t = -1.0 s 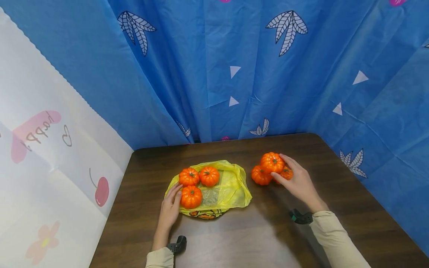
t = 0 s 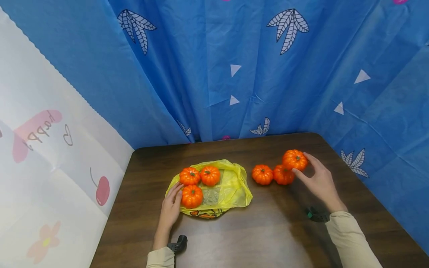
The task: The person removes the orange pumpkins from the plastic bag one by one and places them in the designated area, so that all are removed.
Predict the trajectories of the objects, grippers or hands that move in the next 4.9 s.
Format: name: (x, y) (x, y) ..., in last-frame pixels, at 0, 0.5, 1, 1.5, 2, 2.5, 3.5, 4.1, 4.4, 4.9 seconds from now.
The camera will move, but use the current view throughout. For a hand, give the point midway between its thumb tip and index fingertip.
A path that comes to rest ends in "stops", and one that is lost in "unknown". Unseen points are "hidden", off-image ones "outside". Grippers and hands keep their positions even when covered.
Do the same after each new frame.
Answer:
small orange pumpkin: (294, 161) (299, 160) (304, 163) (305, 166) (305, 168) (305, 171) (305, 173) stops
right hand: (301, 162) (306, 161) (311, 164) (312, 166) (312, 168) (313, 172) (311, 175) stops

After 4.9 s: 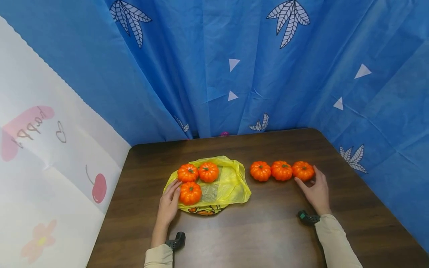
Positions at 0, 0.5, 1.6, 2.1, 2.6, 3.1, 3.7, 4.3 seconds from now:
right hand: (308, 173) (309, 172) (311, 164) (301, 157) (287, 152) (273, 149) (257, 150) (243, 153)

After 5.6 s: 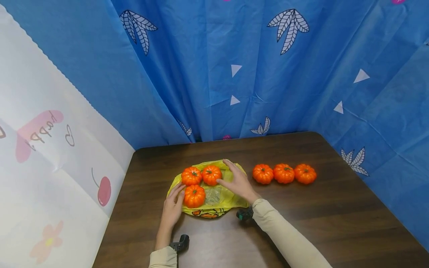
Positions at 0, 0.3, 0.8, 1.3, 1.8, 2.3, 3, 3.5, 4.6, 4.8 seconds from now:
small orange pumpkin: (212, 176) (212, 176) (212, 176) (212, 176) (212, 175) (212, 175) (215, 171) (217, 169) (227, 169) (230, 169)
right hand: (219, 171) (217, 173) (216, 174) (215, 175) (215, 176) (215, 175) (217, 172) (220, 170) (232, 171) (235, 171)

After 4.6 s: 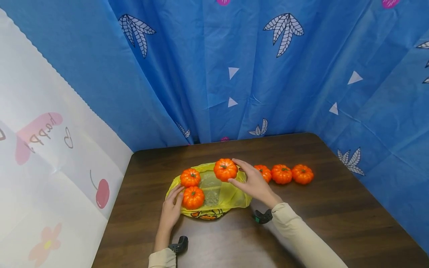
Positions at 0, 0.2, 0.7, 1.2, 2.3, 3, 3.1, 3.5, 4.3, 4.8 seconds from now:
small orange pumpkin: (225, 170) (228, 170) (237, 172) (247, 176) (261, 189) (264, 193) stops
right hand: (230, 171) (233, 172) (242, 173) (252, 178) (267, 192) (270, 196) (270, 196) (272, 197) (271, 196) (269, 192)

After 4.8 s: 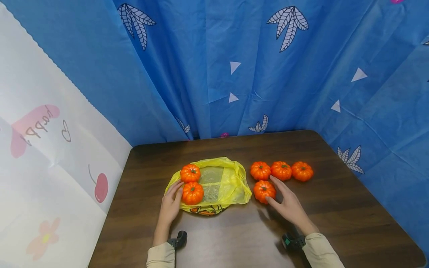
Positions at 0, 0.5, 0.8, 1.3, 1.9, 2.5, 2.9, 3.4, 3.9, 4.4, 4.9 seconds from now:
right hand: (269, 189) (265, 184) (262, 180) (251, 174) (236, 170) (224, 173) (217, 176) (209, 181) (204, 186) (200, 189) (199, 195)

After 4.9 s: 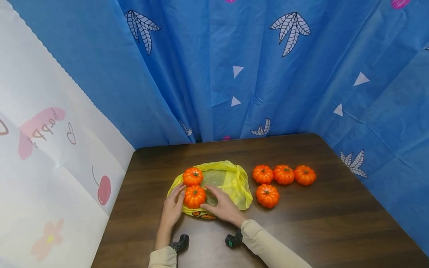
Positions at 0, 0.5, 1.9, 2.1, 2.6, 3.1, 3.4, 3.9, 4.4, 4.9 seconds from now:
small orange pumpkin: (195, 197) (195, 197) (195, 195) (196, 195) (196, 196) (197, 195) (197, 195) (197, 194) (200, 192) (204, 190)
right hand: (201, 198) (201, 199) (202, 198) (201, 197) (203, 197) (202, 197) (203, 197) (204, 195) (207, 194) (212, 193)

